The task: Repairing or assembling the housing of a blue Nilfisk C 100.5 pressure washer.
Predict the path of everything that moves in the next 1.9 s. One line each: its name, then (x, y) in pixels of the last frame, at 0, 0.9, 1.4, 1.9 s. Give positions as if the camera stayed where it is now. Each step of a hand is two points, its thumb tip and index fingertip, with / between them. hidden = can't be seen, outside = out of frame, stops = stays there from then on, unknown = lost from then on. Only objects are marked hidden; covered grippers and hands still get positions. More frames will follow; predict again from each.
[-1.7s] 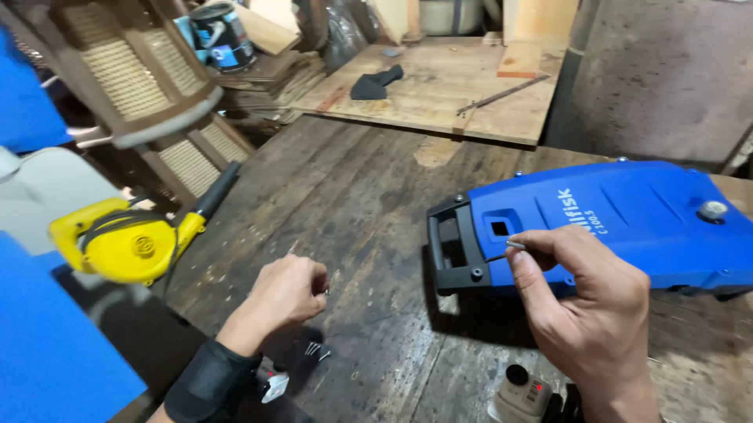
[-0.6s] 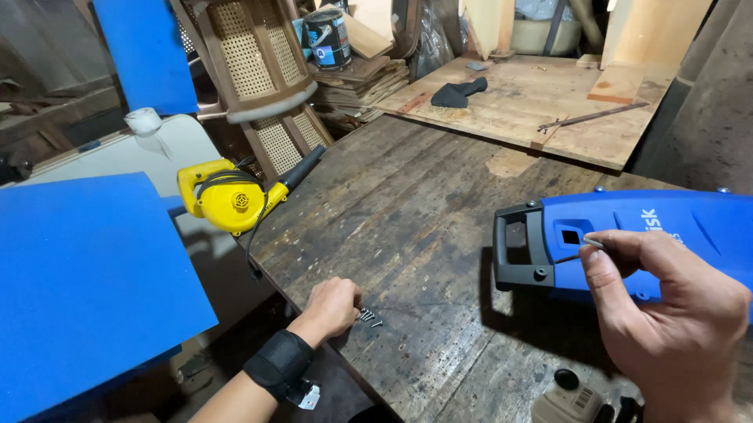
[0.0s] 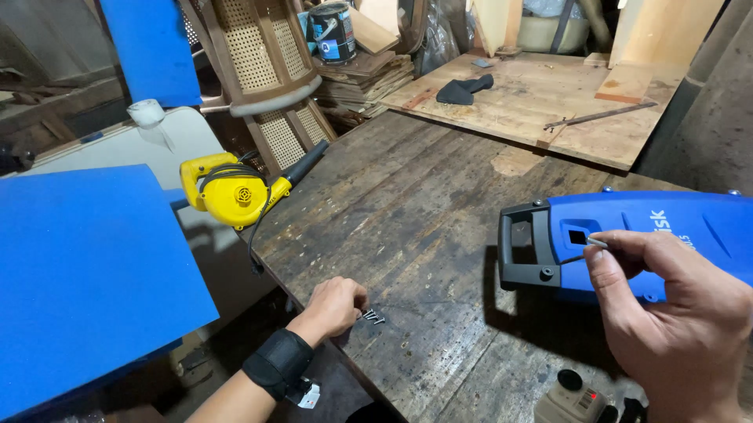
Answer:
left hand: (355, 312)/(363, 306) (371, 325)/(382, 321) (377, 324)/(382, 313) (373, 329)/(378, 316)

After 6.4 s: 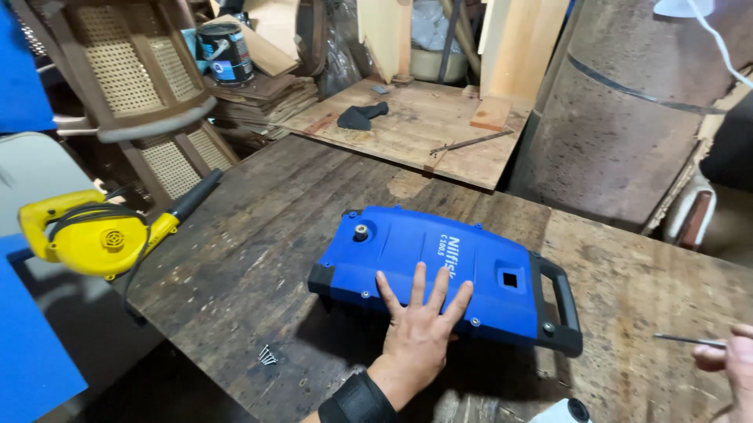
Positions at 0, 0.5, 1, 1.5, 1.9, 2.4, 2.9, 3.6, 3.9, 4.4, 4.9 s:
blue Nilfisk pressure washer: (438, 273) (434, 269) (435, 266) (431, 264) (429, 261) (424, 247) stops
metal hex key: (697, 342) (666, 340) (624, 328) (561, 334) (538, 331) (524, 319) (533, 319) (521, 320) (525, 318) hidden hidden
left hand: (447, 331)/(470, 285) (452, 329)/(474, 281) (428, 325)/(456, 278) (427, 328)/(453, 272) (497, 354)/(512, 317) (519, 346)/(526, 329) (506, 336)/(523, 332) (513, 339)/(520, 333) (511, 336)/(521, 333) (508, 335)/(517, 330) (510, 345)/(508, 333)
right hand: (741, 351)/(724, 349) (692, 337)/(692, 333) (634, 331)/(638, 317) (562, 339)/(560, 330) (542, 333)/(546, 320) (531, 326)/(534, 316) (539, 326)/(545, 318) (526, 325)/(533, 318) (531, 325)/(534, 317) (517, 315)/(527, 313) (514, 306)/(531, 320)

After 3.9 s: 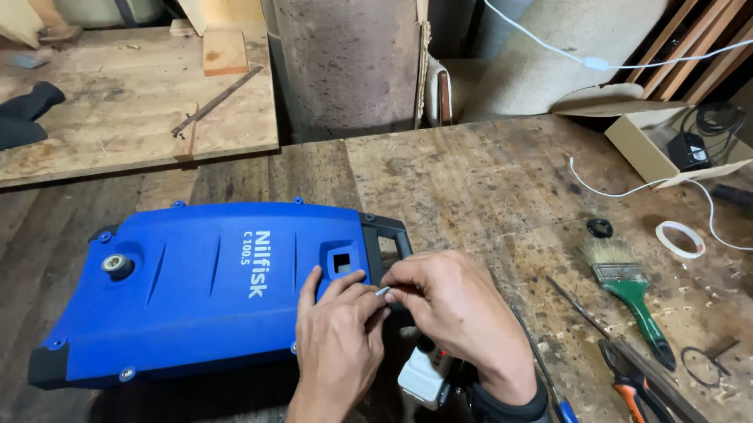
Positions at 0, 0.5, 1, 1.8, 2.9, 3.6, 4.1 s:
left hand: (380, 310)/(386, 299) (376, 311)/(381, 298) (383, 313)/(374, 299) (382, 316)/(381, 303) (385, 320)/(382, 293) (385, 324)/(373, 293) (377, 323)/(374, 300)
right hand: (394, 296)/(391, 284) (376, 300)/(383, 286) (368, 291)/(391, 291) (365, 294)/(389, 296) (365, 285)/(392, 294) (354, 297)/(382, 304) (365, 292)/(385, 296)

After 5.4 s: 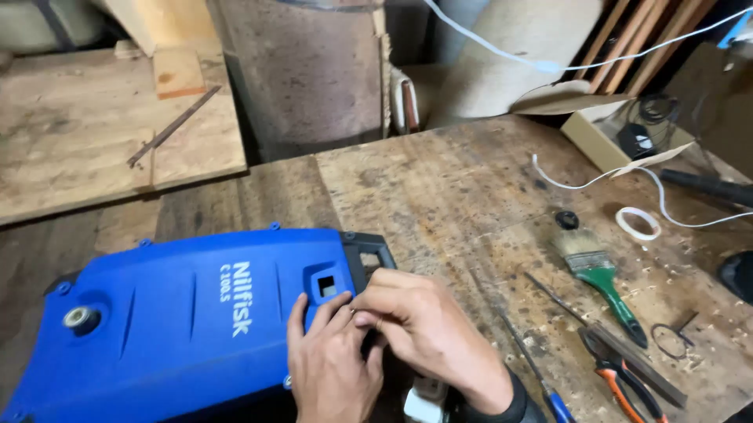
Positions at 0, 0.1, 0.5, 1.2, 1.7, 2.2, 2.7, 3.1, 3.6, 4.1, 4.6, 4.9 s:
metal hex key: hidden hidden hidden (369, 312) (360, 316) (369, 329) (373, 315) (377, 311) stops
right hand: (365, 321)/(357, 311) (368, 320)/(355, 308) (388, 324)/(353, 302) (377, 313)/(366, 299) (372, 318)/(360, 313) (371, 334)/(370, 327) (370, 336)/(391, 314) (377, 323)/(391, 299) (378, 317)/(392, 300) (397, 309)/(379, 296) (400, 307)/(381, 291) (392, 305)/(379, 289)

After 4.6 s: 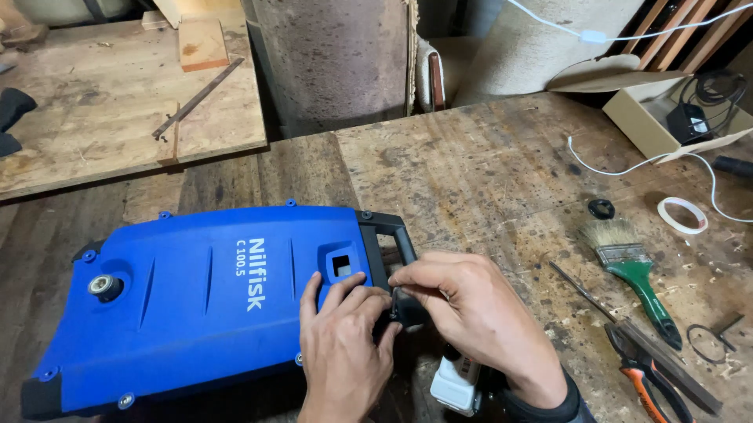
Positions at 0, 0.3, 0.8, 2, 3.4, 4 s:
metal hex key: (394, 296) (396, 294) (382, 312) (410, 322) (411, 307) (403, 301)
left hand: (395, 327)/(391, 303) (396, 314)/(392, 307) (391, 322)/(382, 322) (373, 357)/(394, 314) (378, 355)/(382, 311) (374, 360)/(375, 294)
right hand: (422, 294)/(402, 276) (413, 292)/(400, 274) (397, 355)/(393, 320) (423, 341)/(428, 322) (434, 306)/(429, 296) (416, 291)/(416, 272)

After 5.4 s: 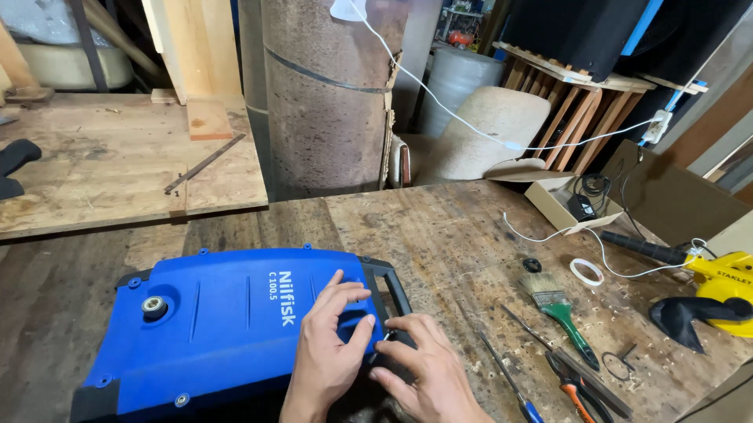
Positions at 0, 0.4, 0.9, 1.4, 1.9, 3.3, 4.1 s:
metal hex key: (381, 347) (401, 341) (411, 319) (389, 308) hidden (415, 334) hidden
left hand: (369, 319)/(366, 295) (384, 324)/(381, 307) (384, 326)/(382, 310) (381, 307)/(371, 281) (376, 301)/(358, 271) (386, 303)/(369, 293) (389, 305)/(371, 296)
right hand: (377, 377)/(382, 348) (406, 376)/(406, 351) (435, 326)/(434, 314) (393, 313)/(390, 299) (381, 358)/(377, 334) (419, 322)/(414, 311) (445, 405)/(447, 399)

